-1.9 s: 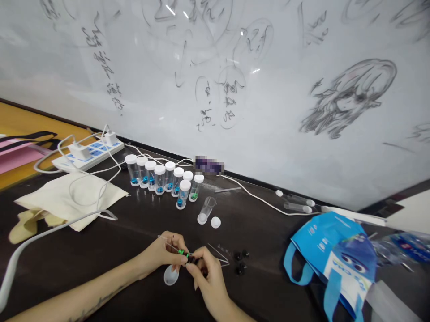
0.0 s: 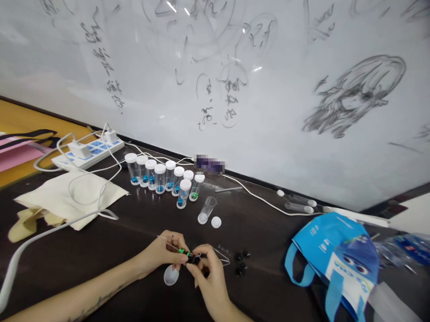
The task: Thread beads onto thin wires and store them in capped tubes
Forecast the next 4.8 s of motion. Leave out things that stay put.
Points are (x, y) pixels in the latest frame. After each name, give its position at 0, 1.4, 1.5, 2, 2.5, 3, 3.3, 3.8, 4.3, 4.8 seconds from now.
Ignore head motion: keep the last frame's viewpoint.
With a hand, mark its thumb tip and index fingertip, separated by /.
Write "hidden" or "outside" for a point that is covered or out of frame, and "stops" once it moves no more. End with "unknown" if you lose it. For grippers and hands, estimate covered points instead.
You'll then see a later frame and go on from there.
right hand: (189, 263)/(192, 258) (189, 261)/(191, 269) (189, 262)/(191, 268) (187, 263)/(191, 265) (188, 262)/(191, 268) (190, 260)/(190, 272) (192, 258)/(189, 274) (195, 256)/(188, 270) (198, 253)/(190, 263) (201, 251)/(191, 261)

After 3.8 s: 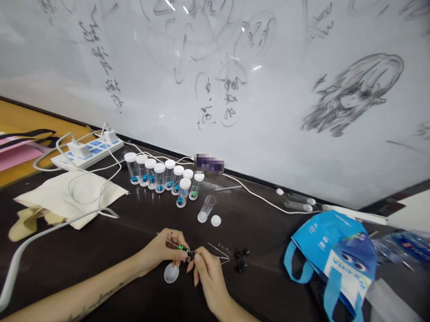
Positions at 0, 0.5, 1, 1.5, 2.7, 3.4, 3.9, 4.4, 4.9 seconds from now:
right hand: (195, 254)/(188, 268) (198, 251)/(190, 261) (200, 249)/(190, 259) (200, 249)/(191, 254) (189, 258)/(190, 255) (189, 258)/(190, 257) (190, 258)/(189, 260) stops

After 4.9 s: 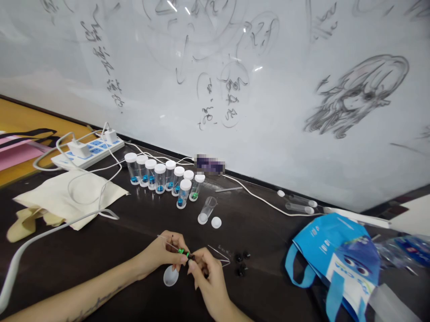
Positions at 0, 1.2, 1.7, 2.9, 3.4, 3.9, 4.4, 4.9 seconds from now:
left hand: (190, 260)/(186, 256) (190, 261)/(186, 257) (190, 262)/(186, 258) (190, 258)/(187, 254) (190, 258)/(187, 253) (190, 256)/(187, 252) (189, 251)/(185, 249) (188, 252)/(185, 250)

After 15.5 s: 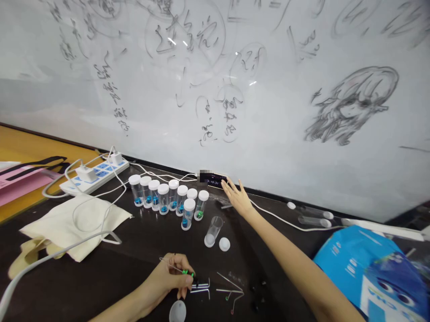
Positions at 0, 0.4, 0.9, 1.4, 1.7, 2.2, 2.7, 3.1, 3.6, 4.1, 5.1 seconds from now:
thin wire with green and black beads: (185, 272) (185, 271) (185, 277) stops
left hand: (195, 279)/(189, 276) (195, 278)/(191, 277) (195, 283)/(192, 279) (195, 291)/(192, 286) stops
right hand: (232, 193)/(219, 183) (220, 262)/(215, 250) (200, 288)/(197, 281) (198, 290)/(197, 294) (194, 292)/(196, 293) (196, 290)/(197, 296) (198, 289)/(197, 293) (197, 289)/(196, 297) (202, 285)/(197, 301) (198, 287)/(195, 300) (200, 285)/(196, 305)

